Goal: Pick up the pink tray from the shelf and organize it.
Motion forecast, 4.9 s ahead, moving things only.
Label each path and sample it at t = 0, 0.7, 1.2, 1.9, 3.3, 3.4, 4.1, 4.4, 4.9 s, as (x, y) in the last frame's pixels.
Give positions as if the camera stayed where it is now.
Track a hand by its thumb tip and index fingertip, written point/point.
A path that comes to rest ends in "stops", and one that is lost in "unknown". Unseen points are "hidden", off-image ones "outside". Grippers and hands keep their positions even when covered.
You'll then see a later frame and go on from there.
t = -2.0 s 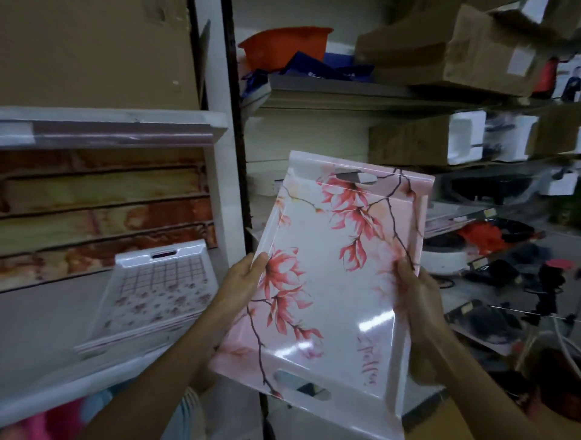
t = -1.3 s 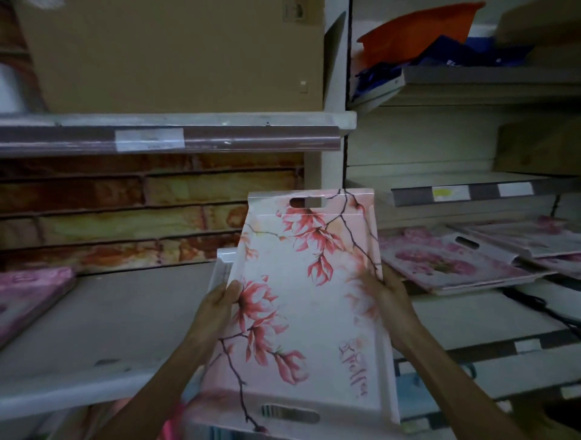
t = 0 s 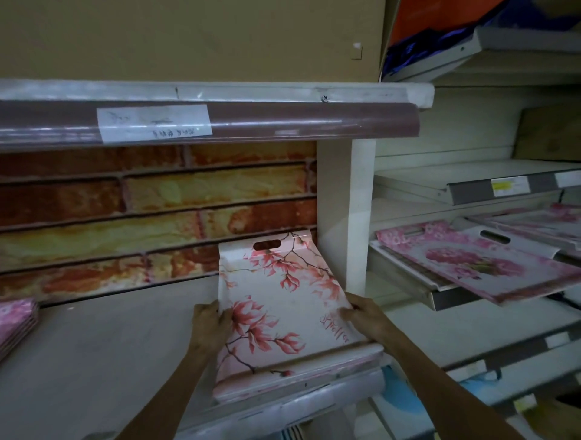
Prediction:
white tray with pink magnolia branches: (283, 308) (285, 316) (295, 313) (295, 313) (295, 313) (295, 313) (295, 313) hidden hidden
pink peony tray: (472, 260) (472, 260) (472, 260) (467, 261) (481, 283) (478, 299) (421, 360) (350, 342) (283, 283)
left hand: (226, 312)/(223, 325) (230, 319)/(223, 323) (289, 277)/(296, 274) (448, 284)/(458, 281) (487, 263)/(481, 271) (472, 272)/(471, 281) (404, 330)/(399, 348) (317, 337)/(307, 324) (230, 283)/(228, 281)
right hand: (343, 311)/(332, 299) (350, 306)/(345, 308) (448, 285)/(442, 290) (573, 299)/(545, 280) outside outside (482, 261)/(480, 277) (409, 257)/(398, 277) (361, 277)/(352, 274)

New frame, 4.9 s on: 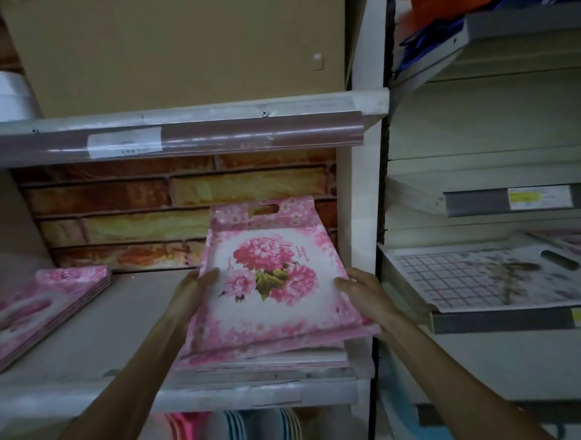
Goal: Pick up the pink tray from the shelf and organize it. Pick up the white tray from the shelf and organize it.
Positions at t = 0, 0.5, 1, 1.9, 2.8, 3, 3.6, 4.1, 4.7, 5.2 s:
pink peony tray: (270, 279) (274, 293) (274, 306) (308, 299) stops
white tray with pink orchids: (565, 240) (565, 240) (565, 240) (565, 240) (565, 240) outside outside outside outside outside
left hand: (218, 272)/(220, 271) (230, 298)/(235, 281) (232, 308)/(237, 294) (341, 267)/(351, 264) outside outside outside outside outside outside
right hand: (338, 284)/(329, 279) (336, 304)/(325, 301) (335, 313)/(324, 313) (500, 277)/(492, 283) outside outside outside outside outside unknown

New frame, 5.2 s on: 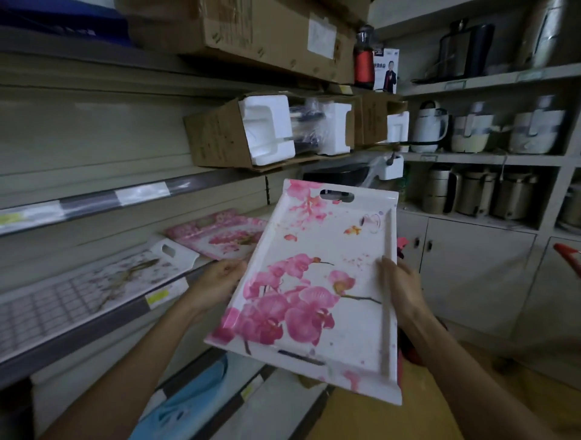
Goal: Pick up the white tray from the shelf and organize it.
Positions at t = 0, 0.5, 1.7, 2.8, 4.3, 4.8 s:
white tray with pink orchids: (318, 277) (260, 307) outside outside outside outside
left hand: (249, 262)/(254, 274) (164, 319)/(182, 304) unknown
right hand: (385, 260)/(378, 261) (332, 275)/(321, 276) outside outside (10, 326)/outside (121, 293)/(115, 303)

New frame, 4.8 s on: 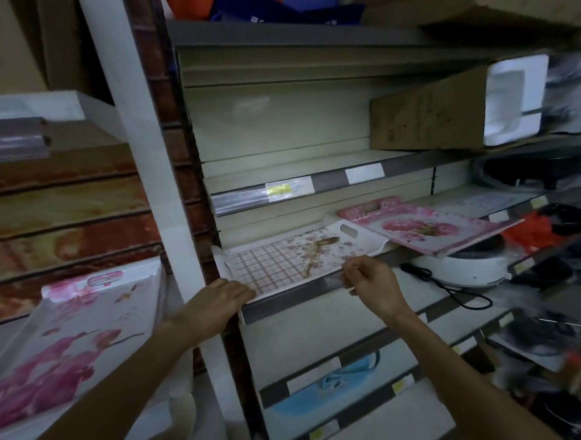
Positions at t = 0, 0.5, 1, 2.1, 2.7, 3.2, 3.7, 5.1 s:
white plaid and floral tray: (298, 257) (299, 247) (300, 246) (354, 365) (167, 426) (5, 415) (23, 317) (75, 346)
left hand: (218, 327)/(248, 305) (241, 269)/(253, 276) (245, 275)/(261, 273) (257, 346)/(275, 355) outside outside outside outside
right hand: (348, 265)/(343, 274) (331, 249)/(332, 258) (343, 243)/(343, 239) (485, 343)/(454, 343) (263, 325)/(252, 327) (102, 305)/(103, 303) (102, 312)/(103, 297) (138, 323)/(144, 324)

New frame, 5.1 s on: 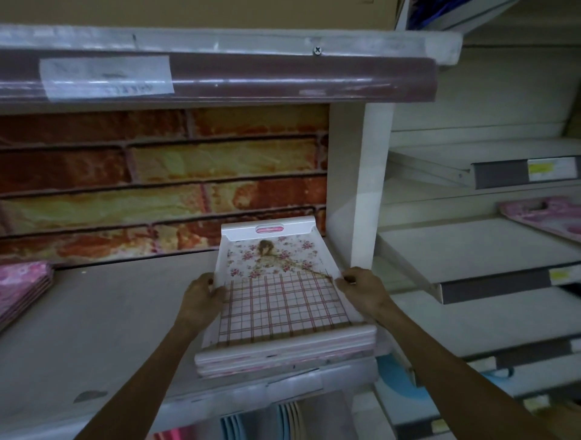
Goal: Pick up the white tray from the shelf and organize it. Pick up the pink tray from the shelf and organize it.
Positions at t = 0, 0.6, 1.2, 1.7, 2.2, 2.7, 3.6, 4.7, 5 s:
white plaid and floral tray: (277, 286) (308, 285) stops
pink peony tray: (554, 219) (554, 219) (554, 219) (554, 219) outside (580, 235) (510, 279) (356, 417) (294, 411)
left hand: (221, 287)/(216, 276) (336, 275)/(351, 277) outside outside outside outside outside outside outside
right hand: (339, 278)/(338, 280) (511, 243)/(502, 254) outside outside outside outside outside (580, 350)/(557, 351) (506, 363)/(508, 356)

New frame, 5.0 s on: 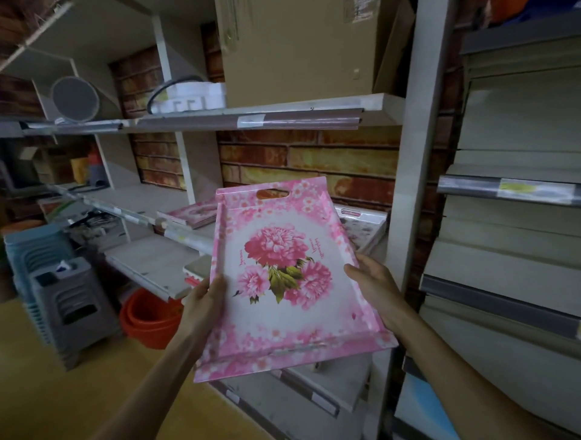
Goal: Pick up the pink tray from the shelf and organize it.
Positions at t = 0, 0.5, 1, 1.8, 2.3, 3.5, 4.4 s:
pink peony tray: (281, 275) (297, 232) (318, 225) (337, 251) (339, 238) stops
left hand: (222, 275)/(232, 285) (248, 228)/(244, 219) (271, 210)/(272, 205) (292, 225)/(293, 226) (285, 211)/(289, 212) (193, 212)/(200, 214) (183, 226)/(188, 221)
right hand: (345, 266)/(340, 257) (341, 224)/(334, 217) (348, 217)/(345, 215) (361, 243)/(353, 249) (352, 216)/(351, 218) (229, 195)/(228, 197) (219, 211)/(216, 211)

